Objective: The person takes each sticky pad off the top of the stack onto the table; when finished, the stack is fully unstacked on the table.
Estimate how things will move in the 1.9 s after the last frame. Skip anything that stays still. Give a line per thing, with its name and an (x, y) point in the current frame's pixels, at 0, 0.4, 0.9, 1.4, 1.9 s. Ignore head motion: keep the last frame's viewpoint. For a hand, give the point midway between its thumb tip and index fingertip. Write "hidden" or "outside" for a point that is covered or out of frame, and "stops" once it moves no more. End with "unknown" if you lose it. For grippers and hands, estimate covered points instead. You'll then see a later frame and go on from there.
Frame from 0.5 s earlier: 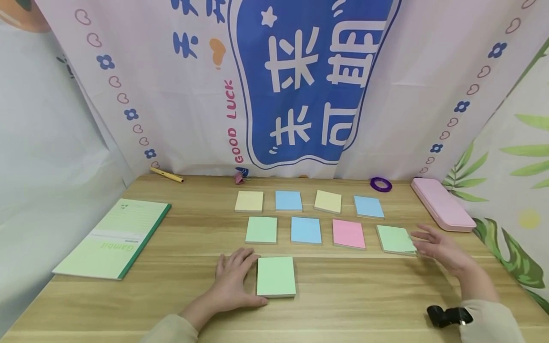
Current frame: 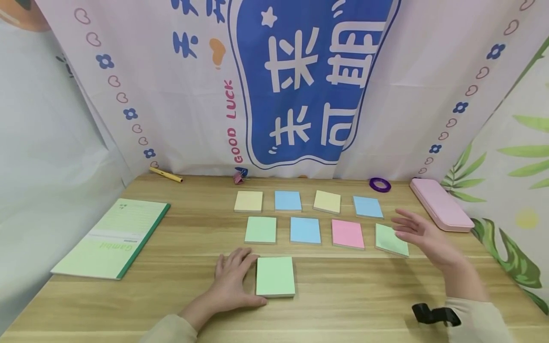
green sticky pad: (275, 275) (275, 275) (275, 275) (277, 274) (304, 267)
right hand: (388, 221) (325, 239) (281, 268) (279, 274) (305, 264)

